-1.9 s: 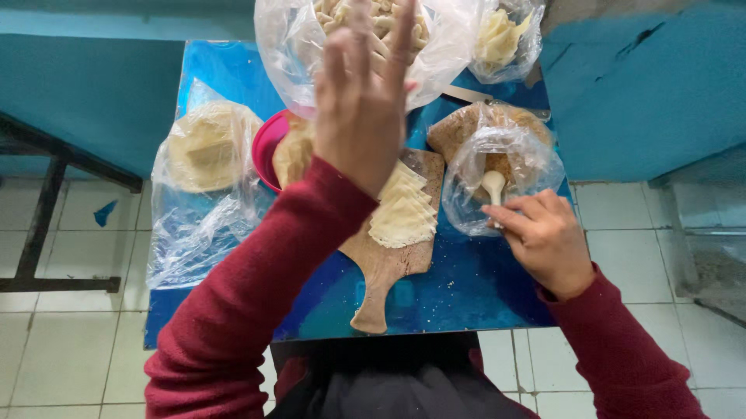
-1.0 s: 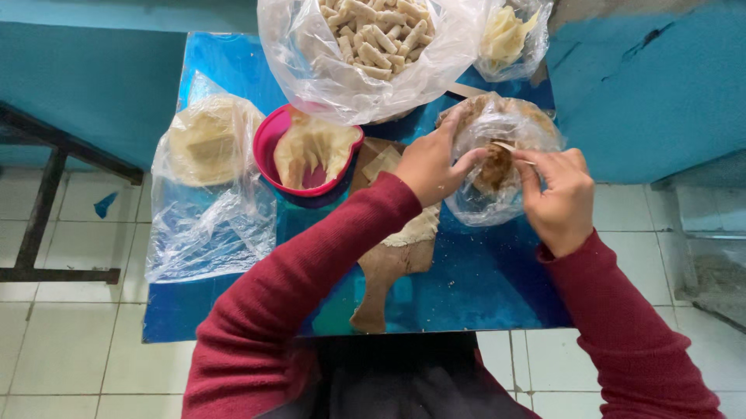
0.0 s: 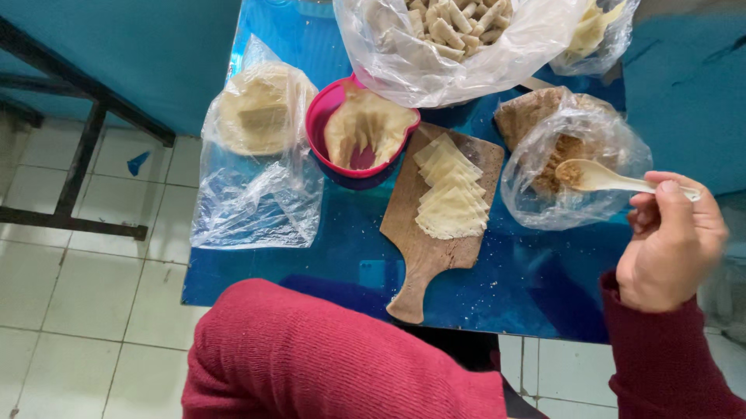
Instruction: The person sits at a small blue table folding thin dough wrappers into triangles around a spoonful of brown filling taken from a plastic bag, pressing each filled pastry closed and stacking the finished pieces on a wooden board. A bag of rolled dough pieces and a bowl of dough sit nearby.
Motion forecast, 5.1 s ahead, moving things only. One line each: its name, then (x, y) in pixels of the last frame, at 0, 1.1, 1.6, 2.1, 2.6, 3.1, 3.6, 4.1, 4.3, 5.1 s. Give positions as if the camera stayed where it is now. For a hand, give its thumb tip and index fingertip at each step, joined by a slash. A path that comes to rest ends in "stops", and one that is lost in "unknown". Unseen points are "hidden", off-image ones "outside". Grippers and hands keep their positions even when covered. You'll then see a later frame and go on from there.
white plastic spoon: (618, 182) (479, 220) (572, 194) (553, 190) stops
thin dough wrapper: (450, 216) (447, 220) (453, 220) (453, 221) (451, 220) (459, 223) stops
right hand: (664, 190)/(649, 185) (501, 234)/(495, 226) (573, 213)/(572, 207) (500, 227)/(504, 222) (477, 225)/(483, 217) (472, 226)/(479, 219) (477, 218)/(478, 206) (483, 218)/(482, 206) (484, 218)/(484, 206) (469, 220)/(470, 211)

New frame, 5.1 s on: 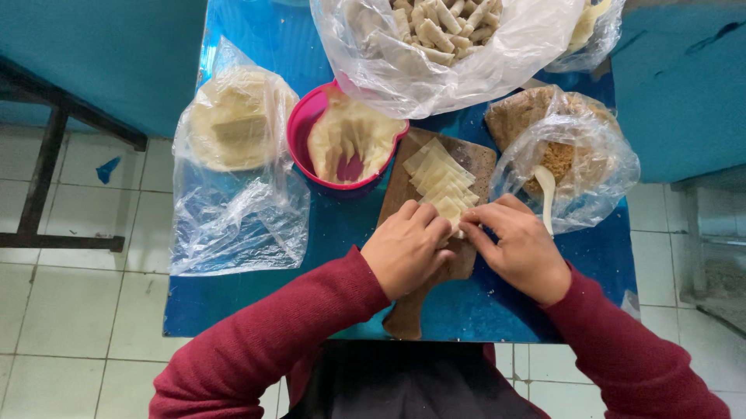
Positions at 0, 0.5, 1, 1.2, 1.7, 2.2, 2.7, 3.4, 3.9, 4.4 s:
thin dough wrapper: (456, 232) (452, 228) (449, 223) (446, 224) (444, 224) (446, 226) (451, 220) (448, 214) stops
left hand: (447, 255)/(442, 235) (439, 238)/(441, 229) (437, 226)/(440, 221) (432, 226)/(437, 220) (421, 236)/(436, 222) (433, 235)/(435, 221) (430, 234)/(439, 218) (426, 224)/(437, 215) (426, 222)/(436, 210) (426, 219)/(431, 209)
right hand: (465, 229)/(466, 221) (460, 233)/(465, 226) (458, 227)/(464, 221) (461, 226)/(458, 220) (452, 232)/(455, 221) (454, 235)/(454, 222) (462, 229)/(458, 220) (459, 219)/(456, 213) stops

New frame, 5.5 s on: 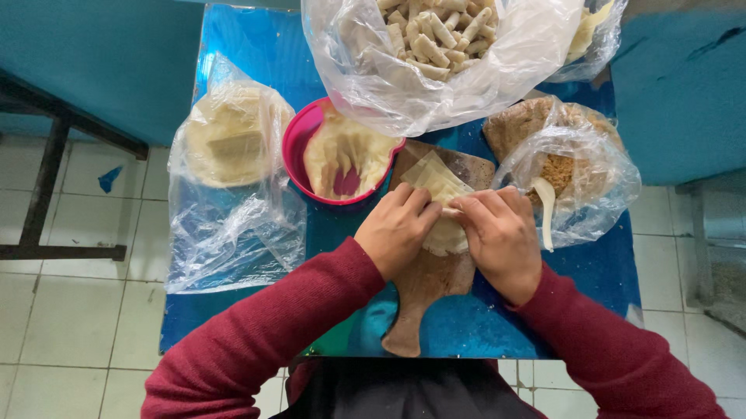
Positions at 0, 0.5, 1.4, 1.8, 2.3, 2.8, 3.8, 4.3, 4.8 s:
white plastic spoon: (547, 207) (547, 207) (547, 207) (547, 207) (547, 207) (578, 181) (566, 213) (481, 229) (475, 239)
thin dough wrapper: (449, 211) (452, 197) (426, 226) (403, 111) hidden hidden hidden hidden hidden
left hand: (426, 226)/(435, 209) (436, 225)/(439, 187) (416, 239)/(421, 214) (386, 137)/(379, 111) (433, 231)/(431, 209) (420, 239)/(412, 228) (417, 236)/(412, 230) (420, 238)/(414, 228) (422, 236)/(419, 228)
right hand: (460, 216)/(454, 207) (466, 202)/(466, 183) (494, 204)/(502, 185) (472, 228)/(476, 209) (536, 257)/(557, 236) (591, 195)/(594, 183) (615, 217)/(603, 212) (509, 240)/(504, 230) (503, 255)/(500, 247)

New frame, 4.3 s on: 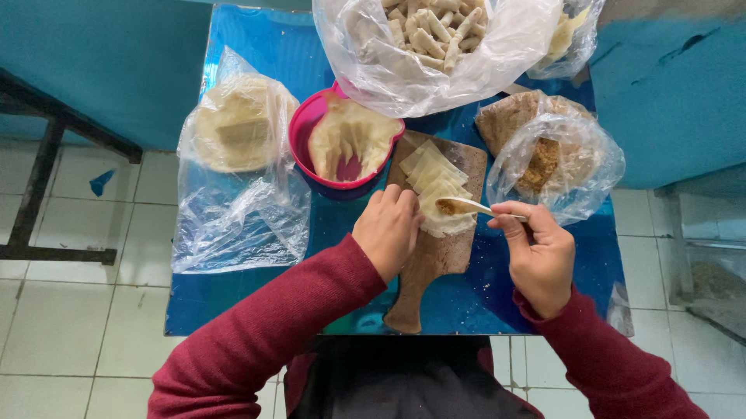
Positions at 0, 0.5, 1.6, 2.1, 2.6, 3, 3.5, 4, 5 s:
white plastic spoon: (476, 208) (470, 215) (541, 190) stops
thin dough wrapper: (444, 218) (445, 219) (452, 218) (447, 212) (452, 215) (453, 213) (447, 204) stops
left hand: (419, 219)/(413, 209) (421, 217)/(417, 209) (437, 216)/(449, 197) (439, 218)/(450, 195) (430, 228)/(442, 213) (436, 227)/(438, 215) (435, 210)/(432, 205) (426, 213)/(433, 204) (427, 205)/(432, 201)
right hand: (503, 215)/(497, 207) (498, 227)/(494, 219) (470, 225)/(475, 222) (463, 210)/(465, 203) (466, 224)/(462, 210) (462, 219)/(461, 212) (454, 209)/(460, 207) (456, 206)/(451, 200) (452, 206)/(453, 199)

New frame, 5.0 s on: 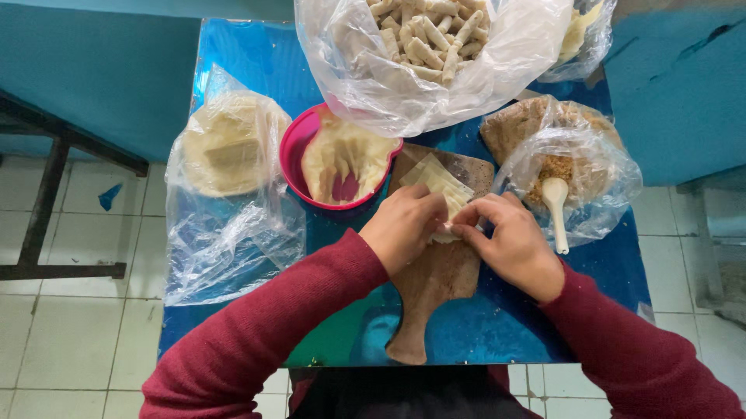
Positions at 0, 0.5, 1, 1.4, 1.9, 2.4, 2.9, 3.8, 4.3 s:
white plastic spoon: (556, 209) (556, 209) (556, 209) (556, 209) (556, 209) (556, 209) (556, 209) (560, 213) (587, 190)
thin dough wrapper: (449, 226) (446, 222) (449, 217) (450, 212) (447, 209) (445, 203) (454, 183) hidden hidden
left hand: (431, 227)/(437, 223) (433, 230)/(438, 220) (427, 231)/(436, 217) (428, 223)/(434, 214) (426, 222)/(434, 211) (436, 217)/(438, 193) (437, 215)/(439, 183) (473, 27)/(471, 5) (453, 200)/(448, 183)
right hand: (460, 228)/(460, 220) (460, 227)/(457, 223) (461, 224)/(458, 220) (465, 218)/(458, 212) (455, 215)/(454, 208) (460, 216)/(452, 204) (474, 192)/(469, 166) (556, 272)/(560, 241) (585, 199)/(592, 191)

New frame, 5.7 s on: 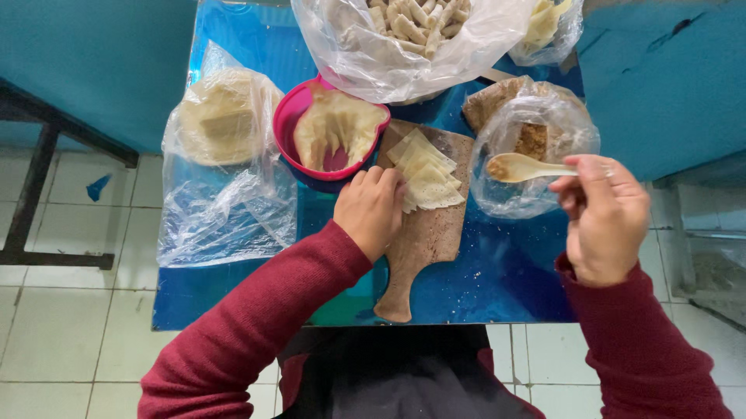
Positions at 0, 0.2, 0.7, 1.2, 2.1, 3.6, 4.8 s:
white plastic spoon: (542, 170) (485, 179) (455, 196) (543, 178) (531, 176) stops
left hand: (405, 190)/(399, 186) (408, 197)/(397, 190) (414, 196)/(407, 187) (410, 197)/(410, 173) (416, 203)/(409, 169) (408, 219)/(417, 202) (404, 196)/(410, 191)
right hand: (588, 163)/(573, 164) (523, 171)/(508, 172) (471, 211)/(467, 203) (534, 200)/(537, 186) (447, 211)/(454, 202) (435, 203)/(435, 194) (437, 199)/(430, 187)

